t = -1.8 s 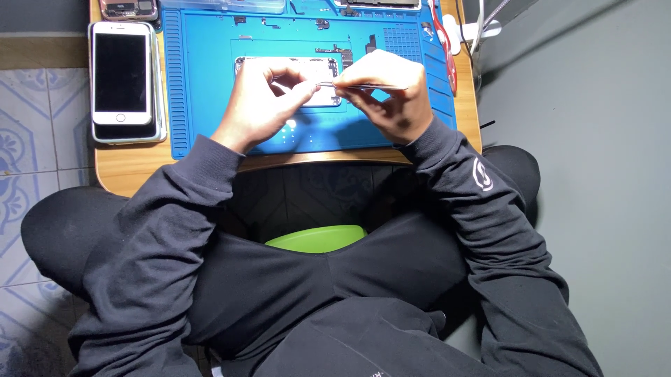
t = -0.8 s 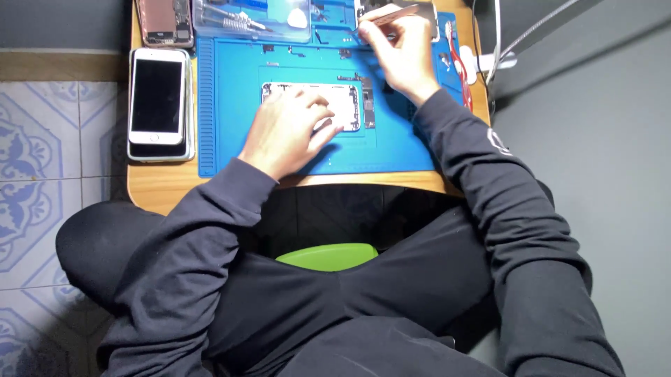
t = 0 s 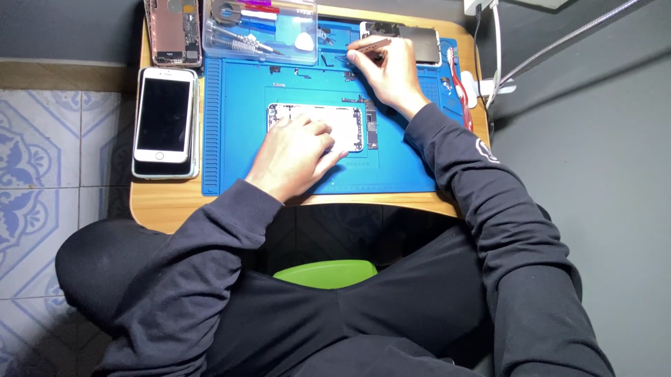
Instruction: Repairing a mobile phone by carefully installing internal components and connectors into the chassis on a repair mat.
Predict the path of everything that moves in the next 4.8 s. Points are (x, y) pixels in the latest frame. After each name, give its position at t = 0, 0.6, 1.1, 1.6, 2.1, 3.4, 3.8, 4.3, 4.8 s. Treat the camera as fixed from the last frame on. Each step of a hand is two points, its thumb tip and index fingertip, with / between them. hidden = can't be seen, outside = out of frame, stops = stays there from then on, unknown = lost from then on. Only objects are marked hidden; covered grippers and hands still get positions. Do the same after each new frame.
metal tweezers: (370, 46) (367, 47) (369, 45) (378, 43) (387, 132) (380, 135) (378, 136) (378, 138) (383, 134)
left hand: (346, 151)/(326, 148) (345, 154)/(325, 148) (346, 155)/(324, 149) (341, 151)/(325, 147) (340, 153)/(340, 143) (339, 156)/(335, 146) (339, 156)/(335, 145) (341, 154)/(335, 145) (347, 151)/(347, 143)
right hand: (349, 51)/(348, 51) (347, 52)/(346, 51) (348, 49)/(348, 54) (355, 49)/(353, 52) (369, 136)/(367, 135) (367, 137)/(364, 137) (365, 138)/(363, 137) (363, 139)/(361, 140) (366, 138)/(366, 137)

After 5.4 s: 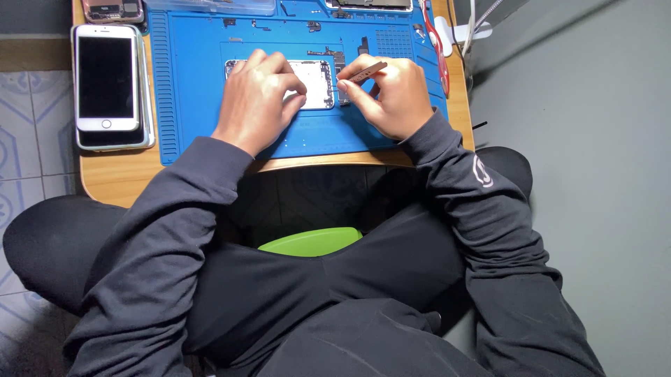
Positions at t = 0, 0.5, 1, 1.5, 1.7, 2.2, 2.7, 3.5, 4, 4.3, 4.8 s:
metal tweezers: (363, 74) (362, 74) (362, 66) (364, 67) (361, 69) (351, 86) (353, 84) (370, 68) (360, 82) stops
left hand: (304, 95)/(300, 93) (286, 77)/(287, 83) (301, 89)/(295, 87) (302, 81)/(312, 78) (302, 83)/(315, 80) (320, 91)/(323, 92) (321, 92)/(325, 85) (314, 79)/(318, 97) (311, 79)/(319, 91) (311, 80)/(318, 97) (312, 82)/(317, 99)
right hand: (341, 82)/(343, 80) (342, 81)/(342, 79) (348, 63)/(337, 63) (349, 67)/(333, 45) (346, 68)/(329, 54) (324, 94)/(326, 85) (330, 92)/(332, 89) (356, 66)/(353, 46) (345, 87)/(334, 78) (343, 86)/(335, 77) (342, 82)/(334, 77)

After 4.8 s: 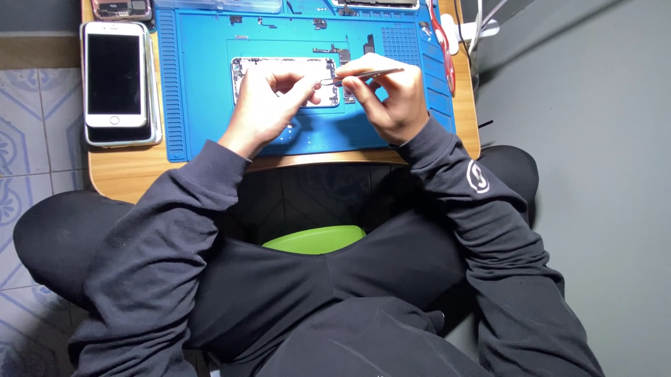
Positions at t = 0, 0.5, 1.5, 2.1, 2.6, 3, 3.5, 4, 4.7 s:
metal tweezers: (365, 74) (347, 109) (351, 108) (353, 106) (354, 102) (368, 75) (355, 7) (356, 0) (349, 4)
small metal bracket: (320, 83) (318, 87) (321, 80) (319, 79) (320, 79) (320, 42) (321, 3) stops
left hand: (316, 79)/(321, 96) (308, 82)/(315, 101) (313, 74)/(317, 90) (312, 75)/(316, 89) (312, 75)/(316, 89) (306, 72)/(303, 69) (300, 88)/(295, 87) stops
right hand: (346, 79)/(338, 74) (328, 102)/(326, 95) (331, 95)/(327, 87) (332, 93)/(329, 87) (334, 90)/(327, 84) (347, 63)/(339, 54) (331, 6)/(329, 1) outside (330, 3)/(326, 1)

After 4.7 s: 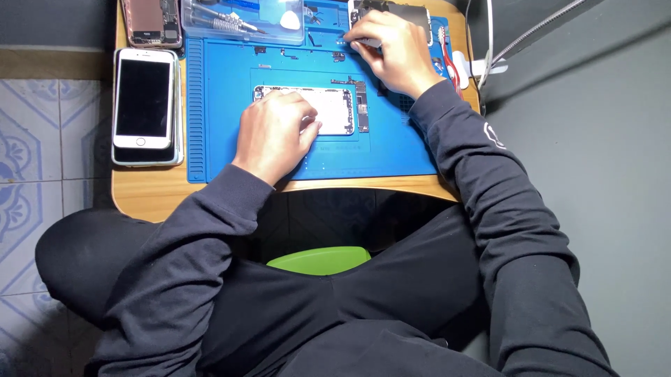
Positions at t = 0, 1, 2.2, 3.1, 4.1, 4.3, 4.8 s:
metal tweezers: (369, 43) (371, 40) hidden hidden hidden (430, 93) (430, 93)
left hand: (318, 121)/(310, 121) (319, 122)/(311, 122) (318, 128)/(320, 129) (304, 124)/(307, 131) stops
right hand: (351, 41)/(348, 39) (355, 40)/(351, 40) (427, 72)/(429, 59) (427, 68)/(433, 61) (438, 50)/(438, 81) (439, 56)/(438, 69) (371, 310)/(377, 297)

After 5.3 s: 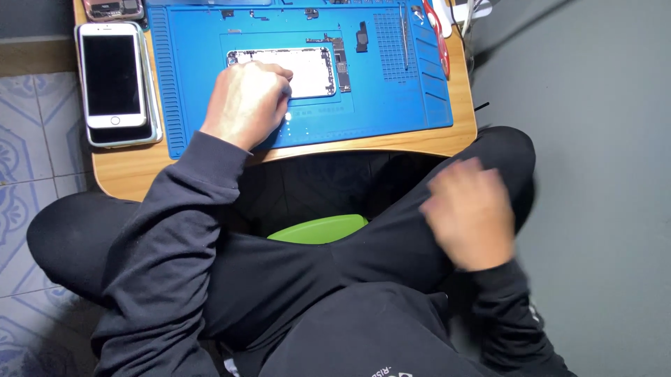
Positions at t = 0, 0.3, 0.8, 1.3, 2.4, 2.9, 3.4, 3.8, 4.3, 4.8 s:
left hand: (279, 91)/(282, 98) (282, 93)/(281, 98) (285, 81)/(286, 76) (308, 5)/(304, 10) (275, 91)/(270, 69) (242, 35)/(239, 26) (231, 22)/(206, 12) (231, 24)/(212, 8) (229, 30)/(210, 13) (219, 24)/(190, 19)
right hand: (426, 214)/(434, 197) (367, 214)/(353, 212) (309, 83)/(320, 88) (273, 127)/(275, 123) (369, 30)/(368, 46) (258, 326)/(236, 319) outside outside (211, 371)/(220, 359) (211, 374)/(214, 357)

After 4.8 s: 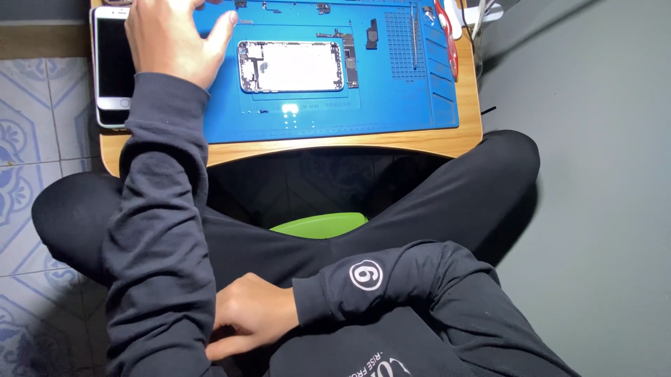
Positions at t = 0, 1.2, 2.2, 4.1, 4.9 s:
left hand: (231, 8)/(203, 1) (266, 52)/(258, 34) (291, 93)/(288, 75) (282, 86)/(286, 85) (284, 81)/(285, 86)
right hand: (205, 355)/(209, 339) (235, 309)/(249, 286) (322, 51)/(321, 39) unknown

